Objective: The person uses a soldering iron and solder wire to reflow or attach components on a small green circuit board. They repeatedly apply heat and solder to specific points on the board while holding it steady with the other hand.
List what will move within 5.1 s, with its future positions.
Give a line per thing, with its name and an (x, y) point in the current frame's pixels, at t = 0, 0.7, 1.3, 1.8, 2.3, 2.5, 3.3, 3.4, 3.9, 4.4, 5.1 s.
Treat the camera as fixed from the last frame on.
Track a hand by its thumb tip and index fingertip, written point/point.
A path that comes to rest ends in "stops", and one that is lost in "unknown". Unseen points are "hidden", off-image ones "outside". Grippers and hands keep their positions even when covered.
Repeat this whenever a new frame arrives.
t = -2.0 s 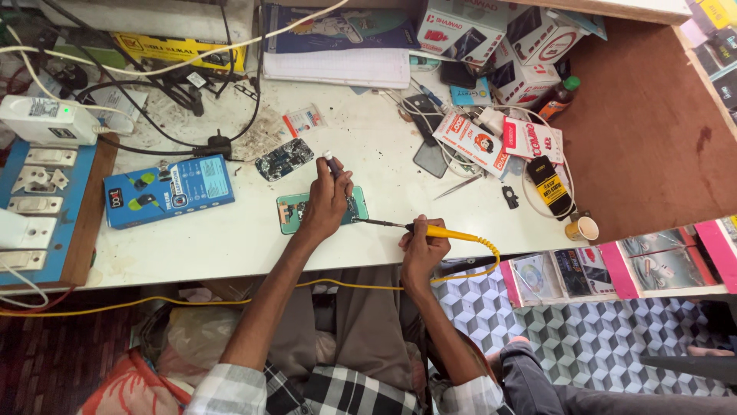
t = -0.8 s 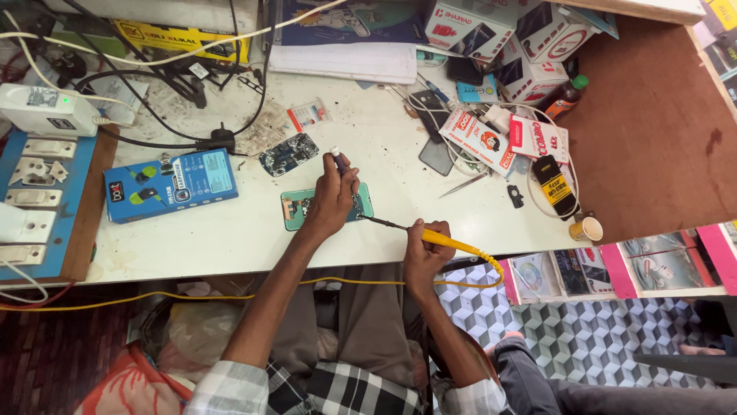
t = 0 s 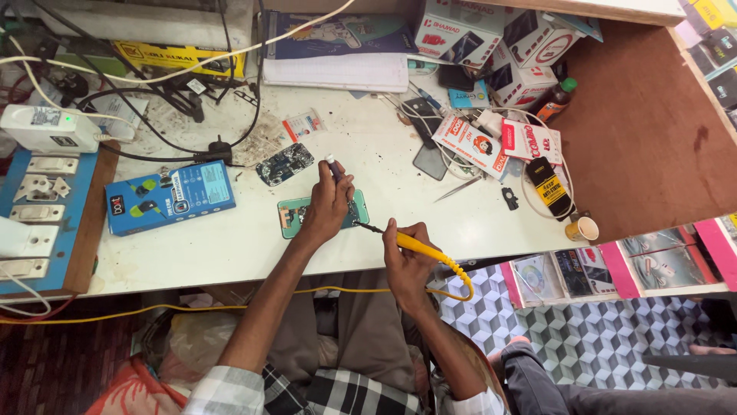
yellow soldering iron: (408, 242) (440, 244) (432, 246) (423, 249) (424, 240) (435, 239) stops
right hand: (390, 225)/(397, 240) (432, 229)/(426, 232) (418, 230)/(411, 237) (412, 232)/(406, 238) (412, 224)/(412, 240) (425, 225)/(420, 235) stops

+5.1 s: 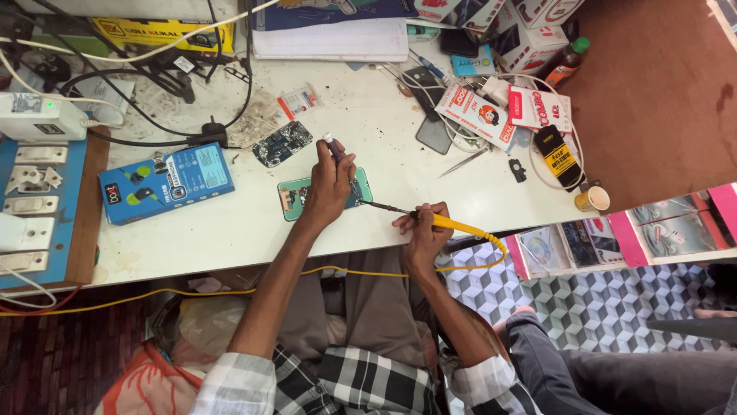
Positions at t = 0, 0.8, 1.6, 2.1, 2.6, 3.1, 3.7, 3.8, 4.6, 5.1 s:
yellow soldering iron: (439, 220) (430, 214) (425, 219) (422, 220) (446, 220) (438, 221) stops
right hand: (427, 205)/(420, 214) (414, 200)/(417, 218) (411, 202)/(413, 218) (410, 203)/(413, 221) (437, 200)/(432, 219) (430, 204)/(419, 216) stops

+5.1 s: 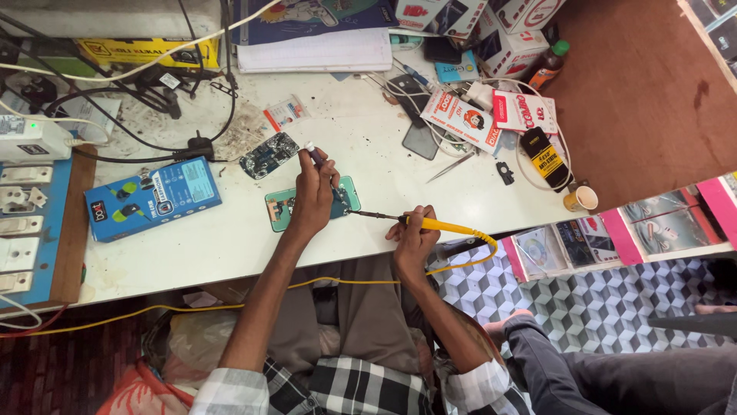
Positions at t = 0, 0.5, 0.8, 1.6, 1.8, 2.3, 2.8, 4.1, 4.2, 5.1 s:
yellow soldering iron: (427, 222) (425, 224) (425, 222) (431, 228) (427, 228) (426, 226) (425, 224) (372, 189) (370, 182) (429, 224)
right hand: (420, 208)/(408, 220) (414, 208)/(409, 222) (411, 204)/(412, 220) (412, 208)/(421, 217) (407, 212)/(415, 220) (405, 210)/(415, 218) (405, 209)/(415, 218) (353, 172)/(369, 194) (352, 165)/(368, 188) (412, 205)/(419, 222)

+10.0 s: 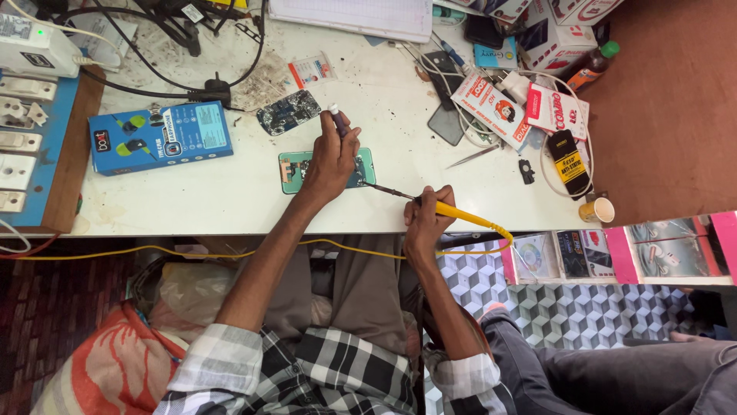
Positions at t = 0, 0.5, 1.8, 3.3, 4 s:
right hand: (428, 185)/(432, 205) (432, 187)/(435, 207) (423, 181)/(432, 186) (421, 188)/(422, 199) (431, 187)/(433, 188)

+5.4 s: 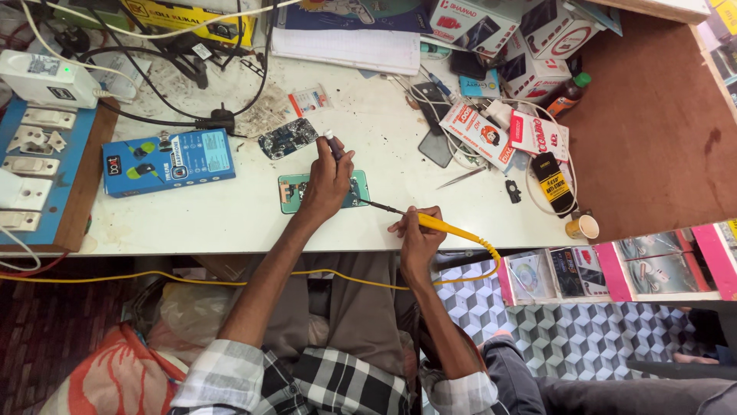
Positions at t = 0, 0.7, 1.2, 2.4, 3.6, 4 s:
purple screwdriver with white cap: (335, 148) (336, 148) (336, 148) (336, 149) (267, 153) (296, 158)
left hand: (352, 152)/(340, 147) (352, 153)/(340, 148) (352, 154)/(341, 149) (352, 154)/(341, 149) (279, 152)/(281, 152) (307, 160)/(305, 155)
right hand: (412, 208)/(414, 217) (413, 207)/(414, 218) (413, 207)/(415, 218) (414, 208)/(416, 219) (416, 203)/(421, 203) (407, 201)/(410, 200)

